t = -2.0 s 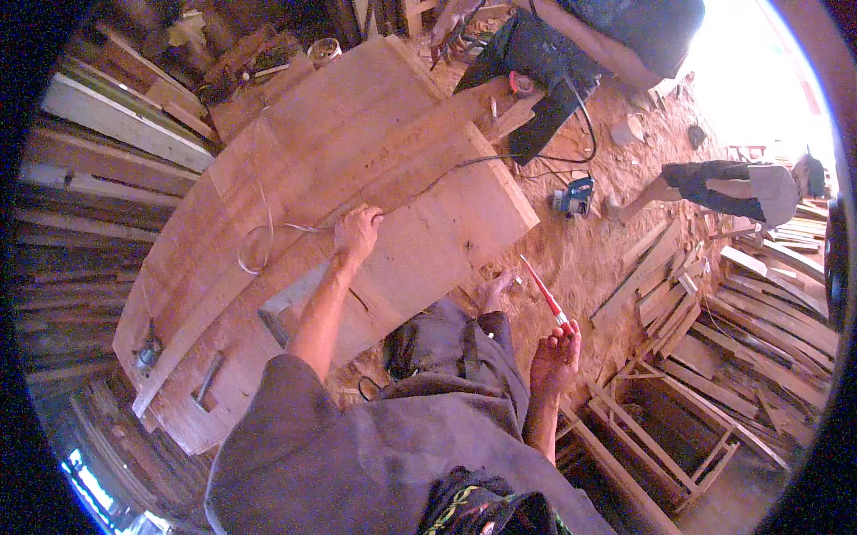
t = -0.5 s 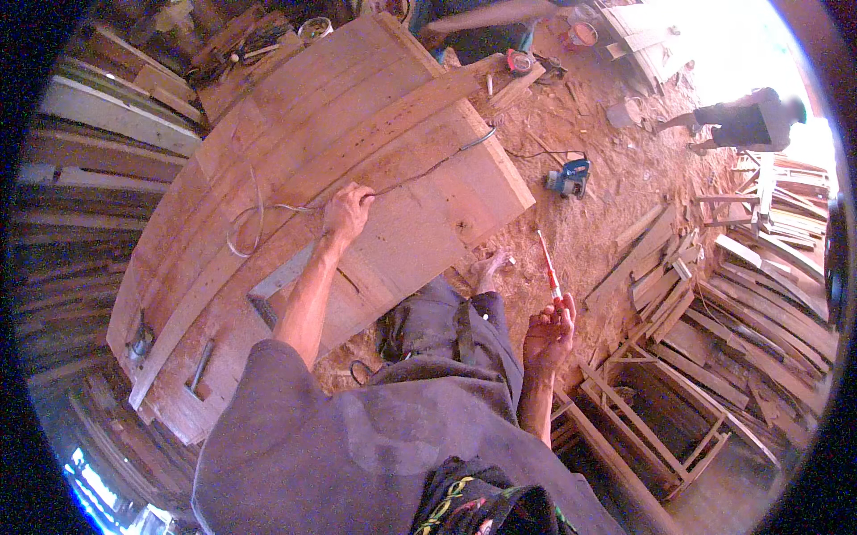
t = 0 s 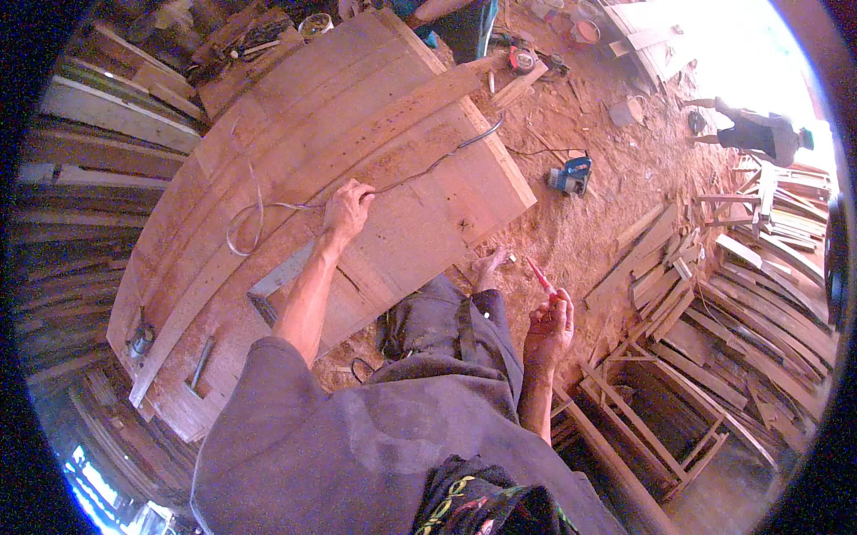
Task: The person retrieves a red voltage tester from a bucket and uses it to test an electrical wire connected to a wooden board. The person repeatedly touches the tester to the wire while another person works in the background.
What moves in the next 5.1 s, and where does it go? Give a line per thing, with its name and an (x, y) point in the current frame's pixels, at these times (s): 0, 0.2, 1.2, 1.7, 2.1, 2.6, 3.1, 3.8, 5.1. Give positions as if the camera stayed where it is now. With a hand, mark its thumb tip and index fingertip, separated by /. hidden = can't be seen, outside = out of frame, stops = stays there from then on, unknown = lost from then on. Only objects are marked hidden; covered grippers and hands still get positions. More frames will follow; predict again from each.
red voltage tester screwdriver: (545, 284) (545, 282) (544, 261) (543, 254) (541, 254) (524, 244) (514, 233) (476, 200) (466, 187)
thin electrical wire: (313, 207) (313, 207) (314, 208) (313, 207) (315, 203) (317, 203) (319, 207) (331, 206) (333, 207)
left hand: (372, 196)/(370, 190) (371, 195)/(370, 191) (372, 196)/(370, 192) (374, 197)/(370, 190) (390, 188)/(384, 182) (395, 188)/(393, 185) (397, 188)/(395, 188) stops
right hand: (564, 302)/(561, 290) (563, 302)/(559, 290) (556, 291)/(551, 276) (554, 284)/(549, 272) (553, 285)/(548, 272) (537, 279)/(532, 266) (527, 268)/(522, 255) (496, 232)/(487, 220) (480, 220)/(475, 208)

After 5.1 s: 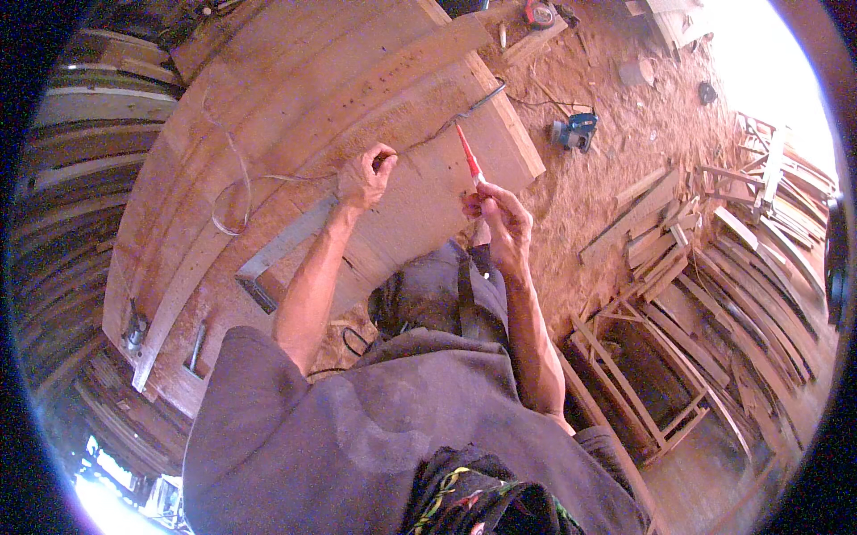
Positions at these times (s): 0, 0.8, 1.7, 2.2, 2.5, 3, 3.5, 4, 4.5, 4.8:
red voltage tester screwdriver: (471, 160) (489, 167) (463, 184) (466, 185) (466, 184) (477, 188) stops
thin electrical wire: (319, 178) (322, 179) (322, 176) (320, 178) (321, 175) (328, 172) stops
left hand: (396, 157)/(390, 156) (395, 163)/(392, 161) (397, 158)/(394, 157) (396, 159)/(392, 156) (397, 157)/(393, 156) (409, 142)/(406, 144) (407, 143)/(406, 150) stops
right hand: (486, 200)/(480, 184) (521, 204)/(511, 189) (494, 217)/(485, 205) (494, 218)/(485, 206) (496, 220)/(485, 207) (510, 236)/(501, 222) (507, 226)/(497, 211) (504, 231)/(497, 214) (511, 226)/(507, 216) (520, 236)/(510, 223)

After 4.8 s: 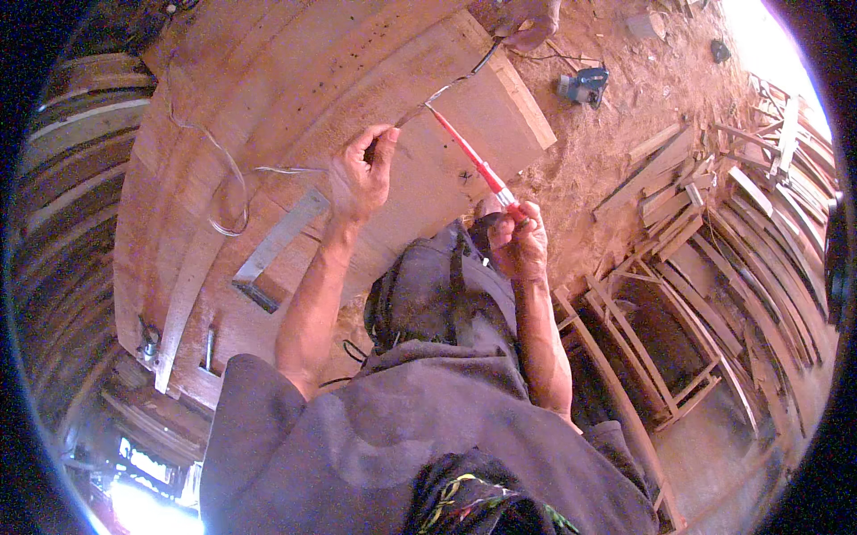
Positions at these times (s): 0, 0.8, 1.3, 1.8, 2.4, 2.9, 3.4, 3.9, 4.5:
red voltage tester screwdriver: (478, 163) (476, 165) (477, 163) (474, 162) (477, 162) (480, 161) (500, 138) (496, 139) (493, 137)
right hand: (530, 225)/(519, 208) (525, 229)/(514, 213) (524, 225)/(513, 214) (528, 228)/(517, 212) (533, 230)/(523, 208) (536, 229)/(526, 209) (542, 201)/(538, 178) (536, 195)/(529, 179) (536, 195)/(528, 178)

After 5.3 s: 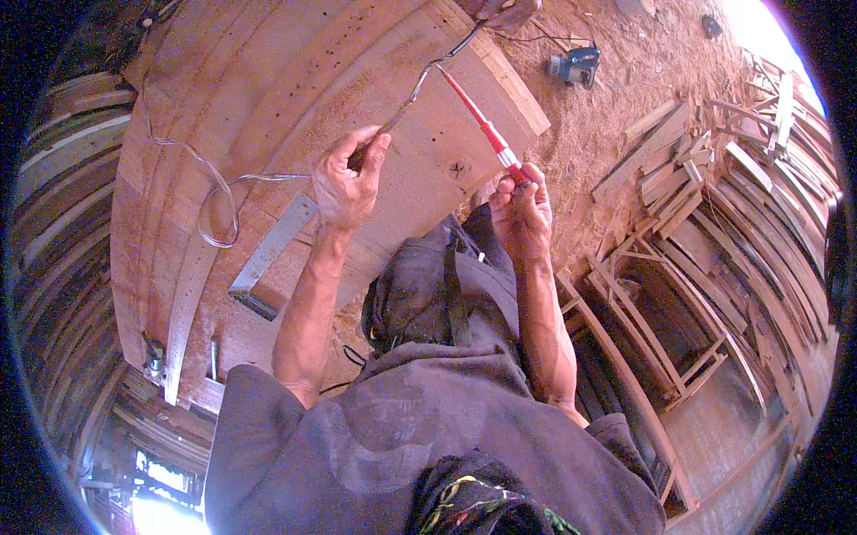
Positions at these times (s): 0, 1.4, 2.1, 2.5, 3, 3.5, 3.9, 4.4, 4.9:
red voltage tester screwdriver: (485, 126) (482, 123) (479, 125) (478, 127) (479, 129) (476, 158) (472, 163) stops
right hand: (530, 180)/(520, 164) (525, 178)/(515, 162) (526, 181)/(516, 164) (523, 184)/(514, 165) (525, 183)/(518, 170) (531, 221)/(518, 203) (525, 224)/(512, 208) stops

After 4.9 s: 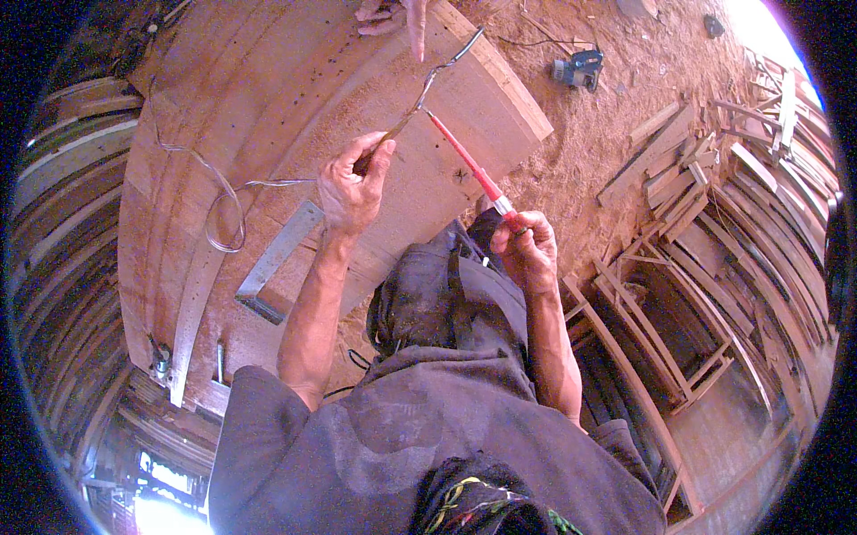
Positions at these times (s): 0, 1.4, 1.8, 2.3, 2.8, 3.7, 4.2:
red voltage tester screwdriver: (477, 171) (472, 175) (476, 177) (491, 184) (452, 186) (503, 156) (485, 137)
right hand: (526, 233)/(513, 218) (514, 238)/(502, 221) (516, 230)/(506, 218) (522, 237)/(512, 218) (469, 235)/(466, 223) (520, 210)/(507, 189) (518, 186)/(504, 167)

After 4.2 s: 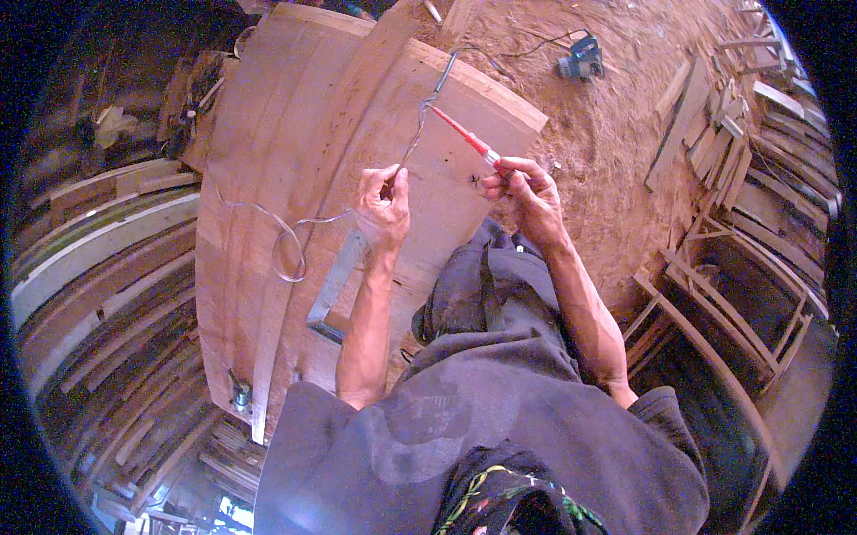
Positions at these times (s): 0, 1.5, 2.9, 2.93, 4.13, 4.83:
red voltage tester screwdriver: (471, 140) (477, 176) (475, 181) (477, 181) (494, 177) (461, 145)
right hand: (512, 174)/(497, 161) (533, 215)/(513, 205) (528, 221)/(513, 211) (531, 220)/(515, 210) (517, 201)/(516, 195) (486, 179)/(489, 169)

